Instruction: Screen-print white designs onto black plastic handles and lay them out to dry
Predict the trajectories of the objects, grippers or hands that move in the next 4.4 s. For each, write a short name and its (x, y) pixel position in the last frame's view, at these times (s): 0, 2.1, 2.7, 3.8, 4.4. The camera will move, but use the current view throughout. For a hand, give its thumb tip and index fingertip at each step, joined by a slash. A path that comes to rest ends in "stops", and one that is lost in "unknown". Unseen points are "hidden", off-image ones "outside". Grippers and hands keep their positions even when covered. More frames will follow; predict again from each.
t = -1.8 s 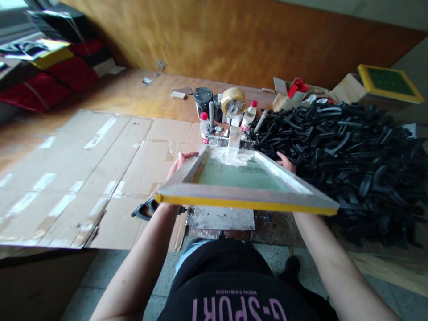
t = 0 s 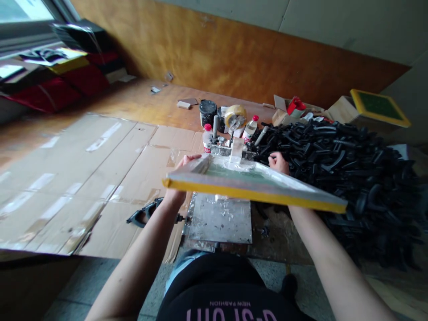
screen printing frame with green mesh: hidden (239, 163) (230, 197) (227, 206) (241, 162)
small ink-covered squeegee: (237, 150) (237, 150) (237, 150) (235, 189) (245, 149)
right hand: (266, 158)/(266, 155) (221, 197)/(218, 185) (271, 166)/(269, 161) (231, 191)/(228, 191) (247, 182)/(248, 177)

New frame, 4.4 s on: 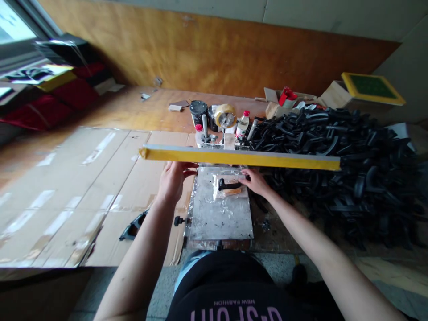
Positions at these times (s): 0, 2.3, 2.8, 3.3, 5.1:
screen printing frame with green mesh: (234, 159) (227, 162) (227, 162) (227, 199) (235, 167)
black plastic handle: (229, 185) hidden (124, 234) stops
black plastic handle: hidden (239, 181) (226, 185) hidden (229, 185)
right hand: (244, 177)/(244, 173) (244, 183)/(240, 178) (222, 194)/(220, 183) (257, 172)/(254, 166) (251, 167)/(250, 166)

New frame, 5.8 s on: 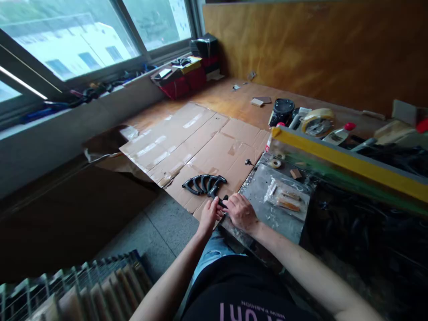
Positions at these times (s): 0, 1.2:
nested row of black plastic handles: (204, 185) (199, 173)
left hand: (218, 196)/(220, 206) (202, 185)/(197, 179)
right hand: (223, 210)/(222, 206) (205, 192)/(206, 188)

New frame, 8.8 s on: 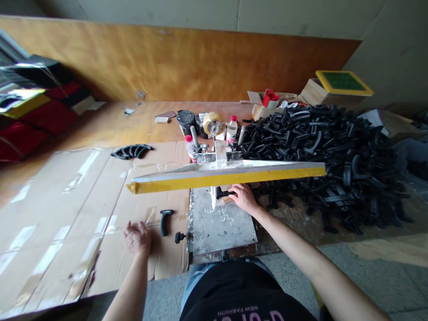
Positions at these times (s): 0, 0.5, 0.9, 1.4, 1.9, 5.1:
screen printing frame with green mesh: (226, 175) (226, 178) (226, 181) (225, 211) (225, 208) hidden
small ink-covered squeegee: (221, 152) (221, 152) (221, 152) (221, 165) (223, 193) (222, 173)
black plastic handle: (225, 193) (221, 194) hidden hidden hidden (154, 224)
right hand: (230, 195)/(227, 193) (216, 202)/(213, 188) (249, 174)/(246, 168) (221, 171)/(217, 163) (224, 195)/(223, 196) (222, 174)/(220, 172)

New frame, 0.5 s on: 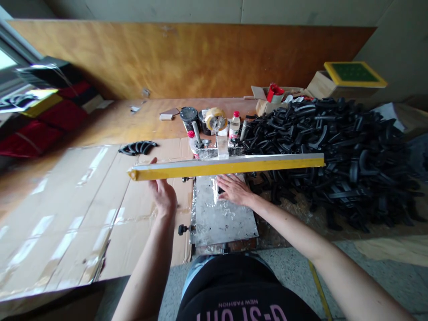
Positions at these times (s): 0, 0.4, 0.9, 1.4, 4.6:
screen printing frame with green mesh: (228, 173) (227, 176) (227, 205) (227, 203) hidden
small ink-covered squeegee: (223, 147) (223, 147) (223, 160) (224, 188) (223, 167)
black plastic handle: (223, 189) hidden hidden hidden (158, 216)
right hand: (218, 197)/(215, 183) (251, 170)/(248, 163) (222, 166)/(219, 158) (226, 189)/(224, 191) (224, 169)/(222, 167)

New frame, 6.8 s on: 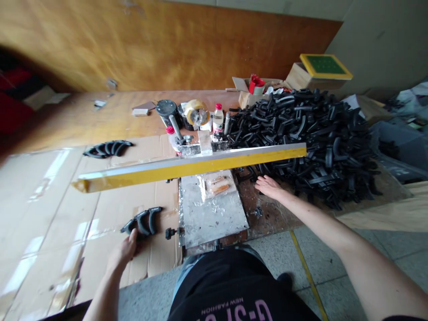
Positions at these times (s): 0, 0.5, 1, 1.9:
screen printing frame with green mesh: (204, 165) (213, 160) (216, 201) (218, 200)
small ink-covered squeegee: (205, 142) (205, 142) (205, 142) (203, 187)
black plastic handle: (130, 228) (117, 236) stops
left hand: (138, 229)/(134, 241) (141, 168)/(155, 171) (163, 197)/(176, 195) (184, 208)/(180, 200)
right hand: (260, 185)/(254, 182) (212, 189)/(211, 187) (233, 168)/(232, 163) (214, 186)/(212, 189)

